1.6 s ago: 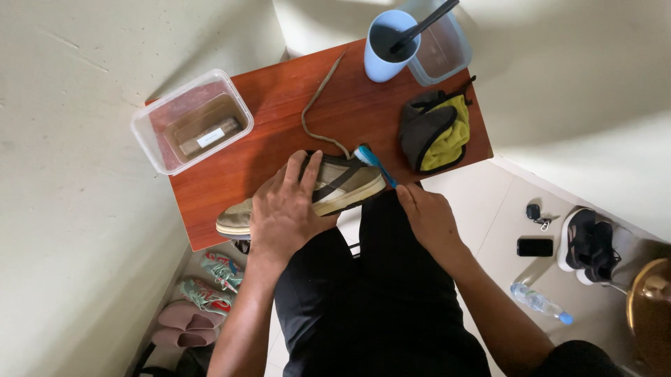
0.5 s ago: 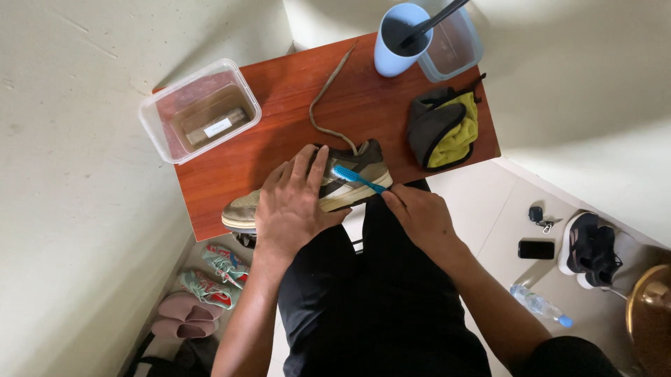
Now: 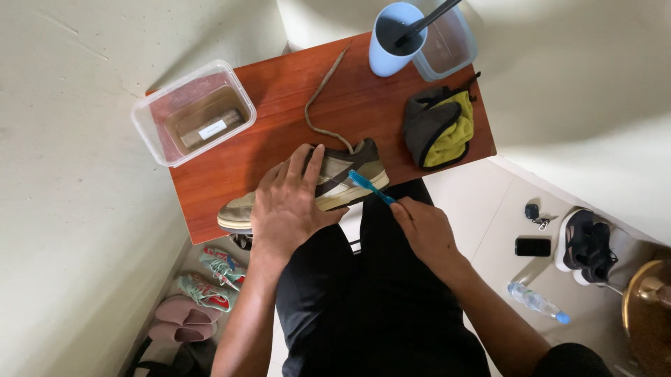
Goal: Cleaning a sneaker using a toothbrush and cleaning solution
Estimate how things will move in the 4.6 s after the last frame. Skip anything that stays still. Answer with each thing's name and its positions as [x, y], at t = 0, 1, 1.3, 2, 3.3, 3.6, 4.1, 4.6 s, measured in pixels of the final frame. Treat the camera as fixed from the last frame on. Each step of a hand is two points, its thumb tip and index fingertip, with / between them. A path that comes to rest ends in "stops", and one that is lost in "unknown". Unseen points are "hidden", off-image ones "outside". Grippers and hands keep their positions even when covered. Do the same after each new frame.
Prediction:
blue toothbrush: [385, 197] [390, 187] [390, 174] [421, 44] [382, 146] stops
left hand: [347, 215]/[320, 149] [346, 209]/[334, 150] [344, 205]/[329, 146] [338, 206]/[324, 143] [333, 206]/[325, 147] stops
right hand: [389, 202]/[402, 220] [396, 195]/[403, 210] [401, 182]/[405, 184] [438, 49]/[441, 59] [375, 138]/[401, 138] [370, 140]/[396, 139] [377, 132]/[400, 134] [374, 131]/[393, 133]

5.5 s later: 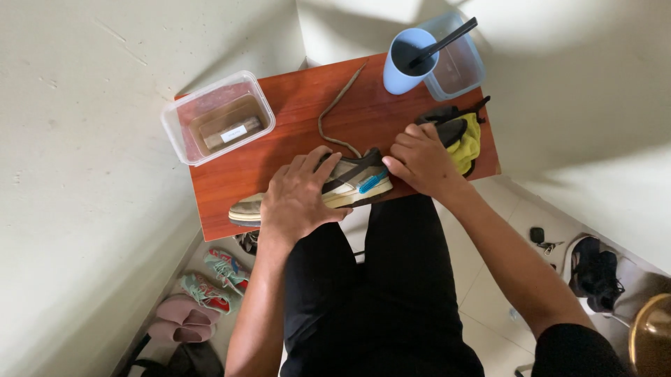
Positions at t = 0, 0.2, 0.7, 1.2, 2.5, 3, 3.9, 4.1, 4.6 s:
blue toothbrush: [391, 170] [408, 155] [404, 157] [396, 160] [361, 161] [359, 160] [342, 148] [357, 139] [364, 143]
left hand: [349, 214]/[338, 158] [348, 214]/[337, 158] [347, 213]/[337, 157] [345, 214]/[337, 157] [346, 213]/[311, 151] [339, 189]/[311, 153] [336, 192]/[296, 149] stops
right hand: [379, 161]/[399, 159] [403, 143]/[425, 148] [401, 144]/[420, 152] [395, 147]/[414, 156] [355, 151]/[378, 158] [354, 149]/[377, 155] [331, 139]/[359, 141] [354, 127]/[380, 132] [361, 133]/[385, 137]

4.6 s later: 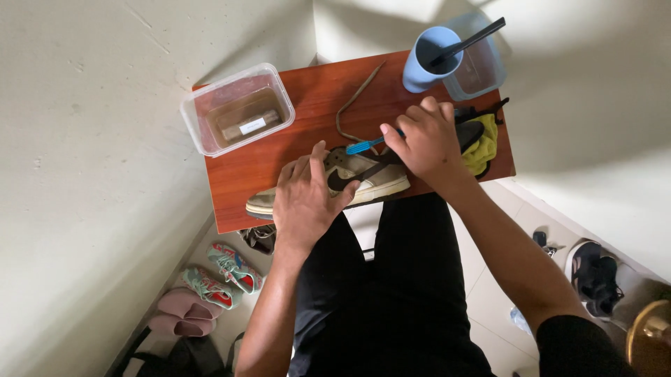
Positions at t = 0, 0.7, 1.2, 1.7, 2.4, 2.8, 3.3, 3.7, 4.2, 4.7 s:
blue toothbrush: [384, 139] [367, 154] [386, 159] [392, 166] [414, 155] [414, 165] [391, 181] [380, 186] [399, 176] [402, 173]
left hand: [356, 186]/[320, 144] [359, 187]/[324, 148] [361, 186]/[328, 148] [360, 184]/[332, 151] [366, 190]/[335, 151] [367, 191]/[335, 149] [368, 209]/[341, 148] [366, 210]/[339, 147] [365, 209]/[338, 148] [354, 206]/[328, 145]
right hand: [381, 129]/[405, 135] [366, 145]/[388, 147] [382, 146]/[403, 154] [389, 154]/[408, 162] [413, 143]/[431, 150] [410, 152]/[429, 158] [386, 173]/[409, 176] [377, 180]/[401, 181] [397, 165]/[418, 169] [403, 161]/[425, 166]

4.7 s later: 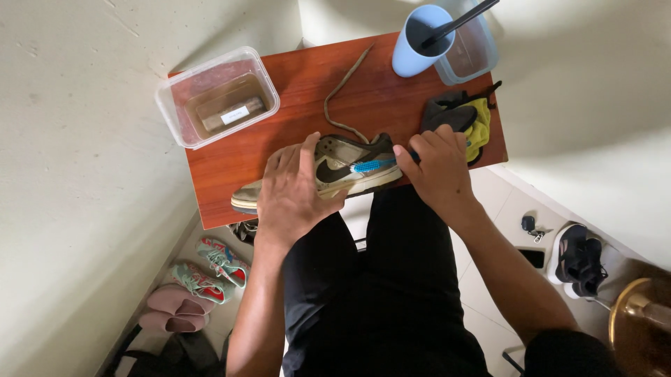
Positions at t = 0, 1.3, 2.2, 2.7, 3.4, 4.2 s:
blue toothbrush: [392, 161] [363, 161] [371, 156] [377, 164] [354, 133] [394, 154]
left hand: [344, 198]/[315, 134] [345, 199]/[316, 139] [346, 198]/[314, 139] [346, 199]/[312, 139] [348, 197]/[303, 126] [345, 196]/[307, 127]
right hand: [393, 150]/[416, 154] [357, 154]/[385, 155] [366, 151]/[396, 151] [376, 158]/[406, 162] [347, 129]/[377, 130] [393, 146]/[422, 148]

